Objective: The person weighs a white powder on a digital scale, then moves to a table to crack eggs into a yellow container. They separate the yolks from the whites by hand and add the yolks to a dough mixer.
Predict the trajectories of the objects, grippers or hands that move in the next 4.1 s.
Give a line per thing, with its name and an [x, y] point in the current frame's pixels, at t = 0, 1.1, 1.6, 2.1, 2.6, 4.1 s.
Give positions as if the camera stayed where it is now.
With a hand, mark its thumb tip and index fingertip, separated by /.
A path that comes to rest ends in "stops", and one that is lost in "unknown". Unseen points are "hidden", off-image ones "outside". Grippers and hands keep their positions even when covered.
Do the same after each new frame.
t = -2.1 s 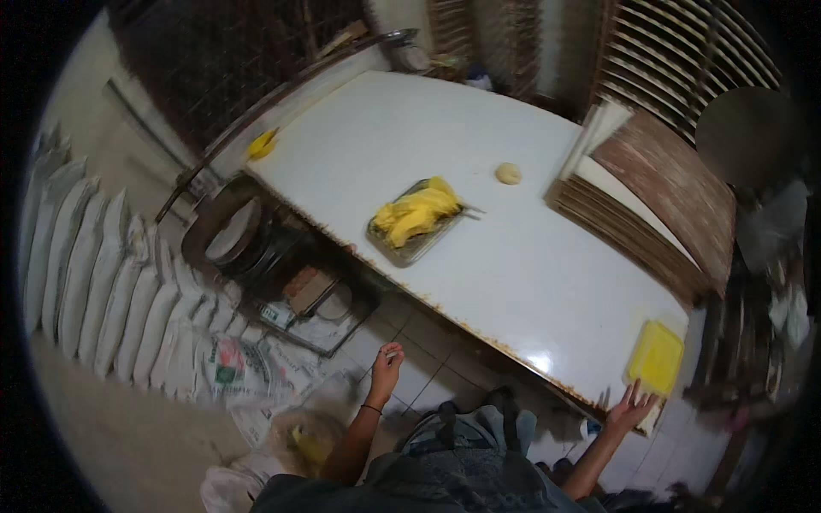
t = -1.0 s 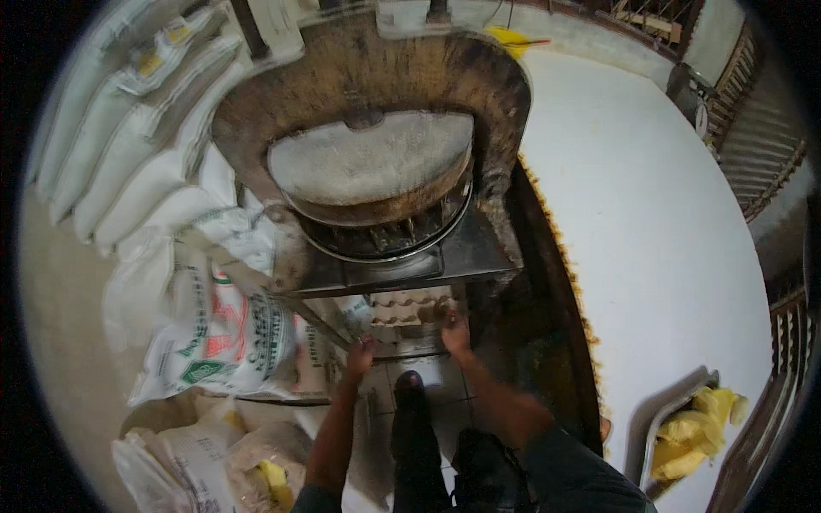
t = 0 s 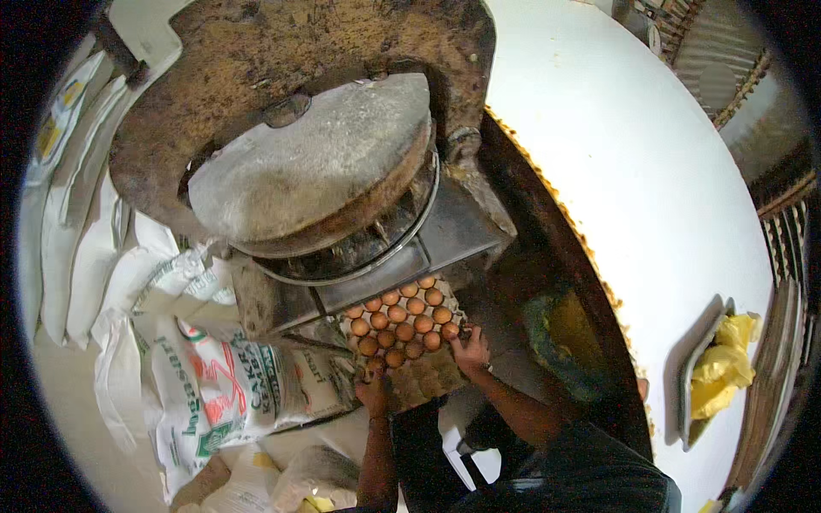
cardboard egg tray: [405, 341] outside [565, 460] [585, 405] [584, 395] [584, 395]
brown egg: [354, 310] [514, 408] [600, 336] [622, 313] [615, 305] [635, 294]
brown egg (shell): [373, 303] [555, 417] [613, 362] [631, 336] [636, 341] [612, 467]
left hand: [385, 371]/[373, 369] [362, 507]/[336, 458] [487, 388]/[476, 368] [530, 366]/[522, 327] [602, 312]/[614, 291] [651, 282]/[650, 275]
right hand: [454, 337]/[473, 327] outside [553, 496]/[561, 492] [532, 478]/[549, 479] [622, 352]/[632, 343] [613, 475]/[627, 448]

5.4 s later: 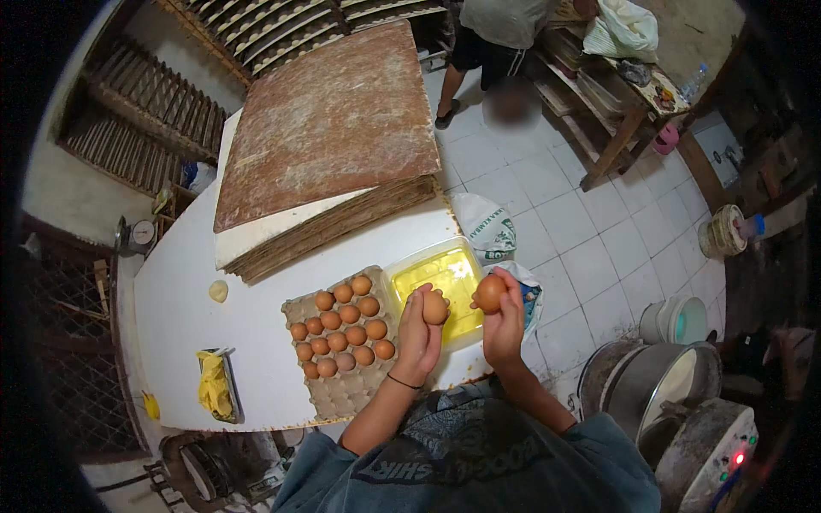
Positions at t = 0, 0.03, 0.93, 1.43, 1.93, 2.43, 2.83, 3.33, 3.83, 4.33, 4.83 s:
brown egg: [435, 308] [434, 308] [393, 322] [407, 322] [408, 320] [408, 311] [407, 312] [404, 313] [398, 320] [322, 316] [301, 304]
brown egg (shell): [490, 294] [493, 294] [446, 316] [444, 320] [451, 316] [457, 309] [461, 309] [454, 313] [441, 318] [467, 322] [421, 319]
left hand: [415, 293]/[432, 287] [415, 293]/[432, 287] [390, 307]/[401, 301] [405, 307]/[418, 300] [411, 307]/[421, 299] [409, 299]/[415, 290] unknown
right hand: [498, 295]/[492, 273] [502, 294]/[494, 273] [456, 310]/[447, 297] [465, 313]/[450, 301] [464, 307]/[453, 295] [471, 303]/[464, 288] [478, 300]/[462, 291] [477, 302]/[456, 300] [459, 310]/[447, 303] [476, 317]/[470, 310] [420, 324]/[429, 302]

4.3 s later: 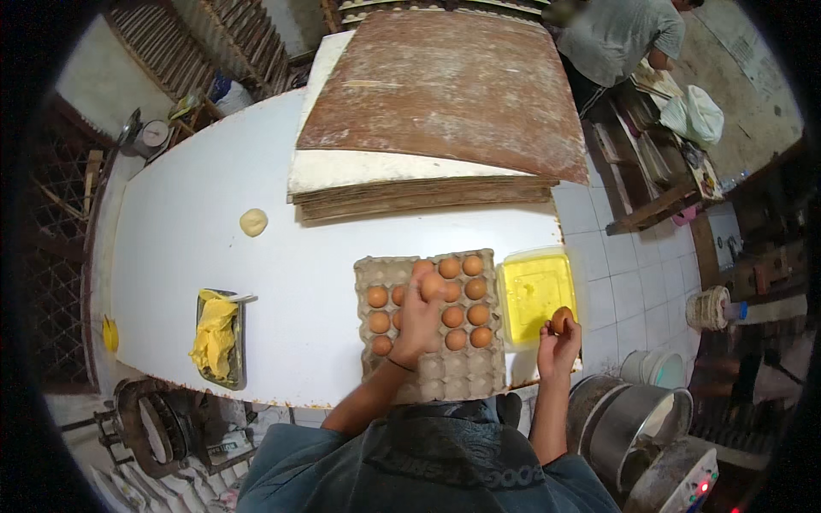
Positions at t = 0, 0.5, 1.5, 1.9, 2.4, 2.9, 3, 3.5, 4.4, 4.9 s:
brown egg: [432, 286] [404, 266] stops
brown egg (shell): [562, 321] [543, 309] [550, 302] [547, 297] [539, 296] [536, 297] [535, 299] [543, 302] [550, 297] [552, 296]
left hand: [441, 289]/[432, 271] [421, 273]/[419, 260] [549, 310]/[546, 288] [549, 304]/[542, 284] [543, 301]/[535, 283] [533, 302]/[525, 286] [531, 303]/[525, 289] [535, 302]/[534, 290] [541, 298]/[538, 287] [549, 292]/[543, 278]
right hand: [574, 317]/[565, 311] [547, 314]/[549, 296] [557, 308]/[555, 290] [558, 301]/[553, 284] [549, 300]/[543, 284] [549, 301]/[544, 283] [549, 304]/[543, 286] [552, 304]/[546, 287] [561, 297]/[550, 283] [562, 299]/[551, 281]

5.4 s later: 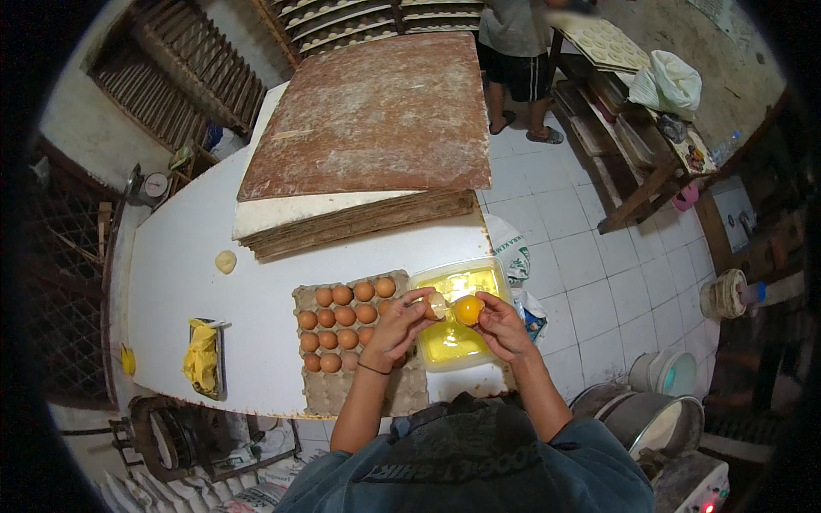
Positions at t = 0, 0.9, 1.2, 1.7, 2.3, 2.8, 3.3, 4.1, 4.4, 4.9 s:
brown egg (shell): [470, 310] [482, 307] [478, 308] [468, 312] [465, 315] [466, 309] [465, 308] [471, 292] [470, 295] [453, 317]
brown eggshell half: [435, 305] [438, 317] [441, 321] [444, 324] [443, 327] [448, 320] [439, 323] [424, 326] stops
left hand: [426, 304]/[433, 291] [439, 334]/[437, 309] [438, 340]/[436, 313] [444, 339]/[446, 315] [444, 340]/[445, 318] [445, 338]/[440, 317] [441, 342]/[426, 319] [425, 346]/[412, 318] [420, 348]/[410, 316] [422, 348]/[417, 317]
right hand: [482, 316]/[474, 295] [497, 313]/[486, 289] [493, 314]/[480, 289] [482, 317]/[471, 295] [478, 323]/[465, 297] [475, 320]/[461, 296] [476, 319]/[462, 293] [495, 315]/[457, 304] [481, 317]/[460, 296] [465, 334]/[446, 310]

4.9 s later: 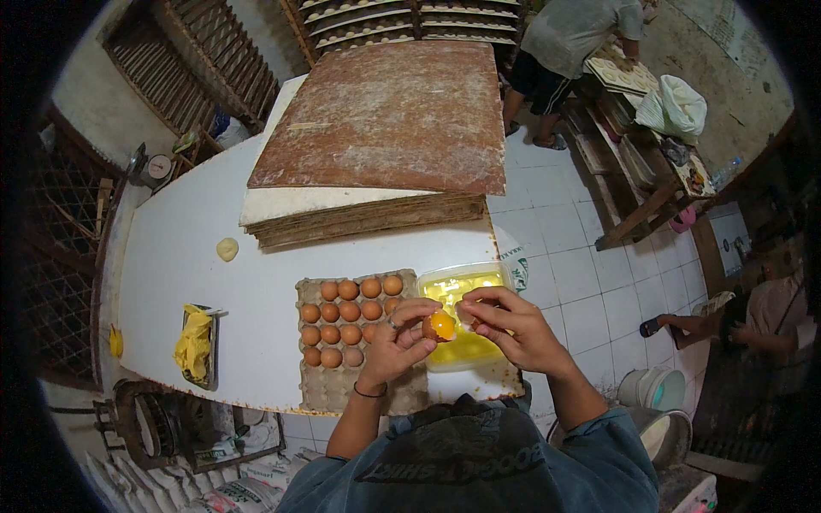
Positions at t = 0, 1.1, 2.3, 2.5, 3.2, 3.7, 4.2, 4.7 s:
brown egg (shell): [470, 313] [466, 316] [474, 312] [473, 312] [486, 309] [476, 312] [477, 311] [494, 295]
left hand: [434, 344]/[433, 312] [445, 337]/[445, 304] [436, 340]/[441, 317] [438, 336]/[447, 317] [438, 334]/[451, 316] [446, 337]/[457, 318] [448, 341]/[439, 318] [438, 347]/[431, 316]
right hand: [480, 331]/[464, 305] [478, 325]/[469, 300] [489, 317]/[472, 291] [488, 315]/[471, 290] [501, 310]/[485, 285] [487, 320]/[471, 293] [487, 324]/[469, 297] [503, 307]/[495, 279]

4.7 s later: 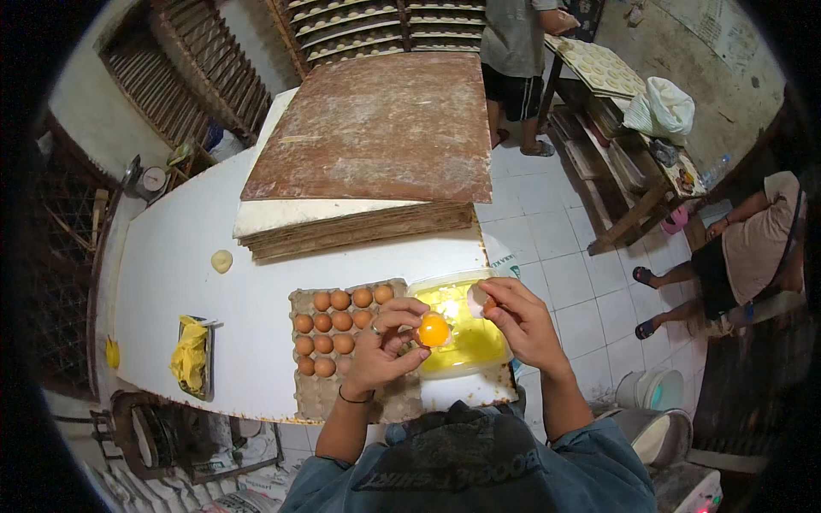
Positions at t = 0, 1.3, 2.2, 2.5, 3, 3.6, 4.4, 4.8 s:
brown egg (shell): [481, 300] [472, 319] [468, 317] [467, 319] [505, 347] [626, 469] [676, 452] [688, 451]
brown eggshell half: [432, 331] [440, 321] [439, 322] [436, 322] [420, 332] [490, 366] [568, 383] [531, 358]
left hand: [427, 353]/[419, 322] [439, 345]/[422, 312] [437, 340]/[439, 308] [429, 339]/[427, 305] [419, 337]/[414, 319] [489, 366]/[493, 347] [572, 377]/[572, 369] [532, 351]/[534, 351]
right hand: [490, 312]/[481, 284] [476, 331]/[470, 303] [481, 322]/[466, 297] [487, 323]/[469, 298] [524, 356]/[511, 322] [625, 478]/[633, 467] [677, 454]/[681, 449] [690, 451]/[694, 446]

